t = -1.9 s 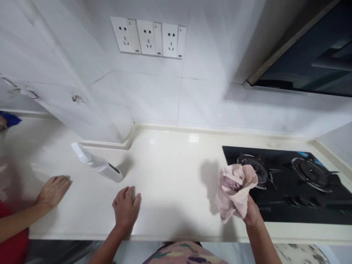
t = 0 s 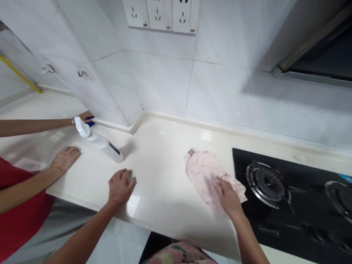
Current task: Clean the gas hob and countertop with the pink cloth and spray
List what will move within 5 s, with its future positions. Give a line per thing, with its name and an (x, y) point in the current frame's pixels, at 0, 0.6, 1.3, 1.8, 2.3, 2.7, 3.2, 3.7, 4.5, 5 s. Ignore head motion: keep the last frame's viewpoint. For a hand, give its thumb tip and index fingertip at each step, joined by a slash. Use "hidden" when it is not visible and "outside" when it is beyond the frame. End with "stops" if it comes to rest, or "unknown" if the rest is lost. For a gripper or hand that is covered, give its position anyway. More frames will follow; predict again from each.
pink cloth: (210, 176) (193, 150) (197, 135) (153, 129) (199, 139) (203, 140) (152, 129) (169, 135) (148, 131) (220, 145)
left hand: (133, 178)/(131, 172) (132, 179)/(130, 173) (148, 171)/(149, 162) (152, 166)/(154, 158) (151, 164)/(154, 157) (152, 165)/(154, 158) (152, 167)/(154, 159) (150, 165)/(152, 160) stops
right hand: (214, 186)/(214, 179) (179, 151)/(185, 145) (197, 131)/(200, 129) (140, 129)/(141, 125) (194, 136)/(199, 130) (191, 135)/(199, 134) (142, 133)/(143, 126) (163, 134)/(162, 129) (139, 133)/(139, 128) (214, 141)/(218, 138)

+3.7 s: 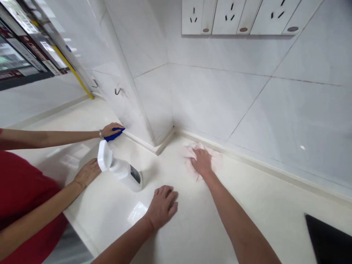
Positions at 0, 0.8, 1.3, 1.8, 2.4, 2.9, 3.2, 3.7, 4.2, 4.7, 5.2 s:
pink cloth: (201, 161) (176, 151) (281, 198) (209, 162) (176, 169) (283, 252) (257, 216) (174, 200) (257, 213) (194, 238) (290, 232)
left hand: (174, 203)/(177, 196) (174, 201)/(177, 194) (175, 199)/(176, 192) (175, 202)/(178, 195) (175, 200)/(175, 200) (156, 247)/(162, 228) (158, 249)/(162, 226) (156, 252)/(153, 226) (161, 250)/(159, 227) (157, 246)/(156, 224) (157, 239)/(156, 222)
right hand: (194, 159)/(193, 151) (167, 153)/(167, 145) (270, 188)/(275, 183) (194, 159)/(200, 150) (163, 177)/(162, 165) (258, 249)/(265, 235) (238, 210)/(243, 197) (159, 212)/(158, 193) (239, 205)/(243, 193) (182, 252)/(179, 222) (271, 224)/(281, 214)

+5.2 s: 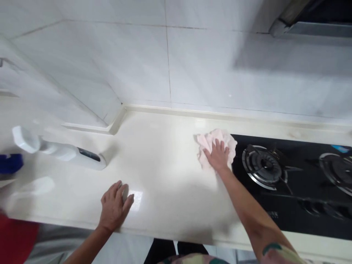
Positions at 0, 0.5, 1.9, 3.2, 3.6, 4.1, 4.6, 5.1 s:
pink cloth: (217, 149) (213, 188) (151, 197) (77, 204) (156, 208) (227, 223) (132, 215) (118, 213)
left hand: (130, 195)/(127, 186) (131, 194)/(129, 184) (154, 211)/(152, 195) (87, 208)/(84, 197) (163, 225)/(162, 203) (235, 251)/(240, 228) (133, 237)/(137, 212) (120, 232)/(127, 203)
right hand: (206, 149)/(213, 142) (198, 186)/(207, 176) (216, 195)/(220, 181) (217, 194)/(220, 182) (216, 191)/(220, 181) (255, 211)/(253, 197) (256, 219)/(255, 200) (255, 216)/(254, 201)

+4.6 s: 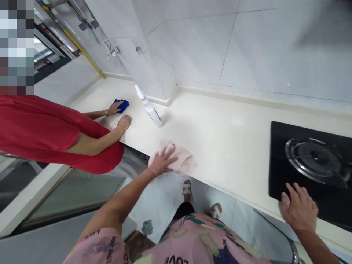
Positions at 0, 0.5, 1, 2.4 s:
pink cloth: (174, 158) (165, 154) (244, 187) (250, 126)
left hand: (173, 171)/(177, 158) (165, 166)/(171, 151) (241, 205)/(256, 191) (261, 131)/(258, 124)
right hand: (284, 196)/(287, 182) (283, 193)/(286, 182) (288, 191)/(282, 181) (277, 191)/(275, 181)

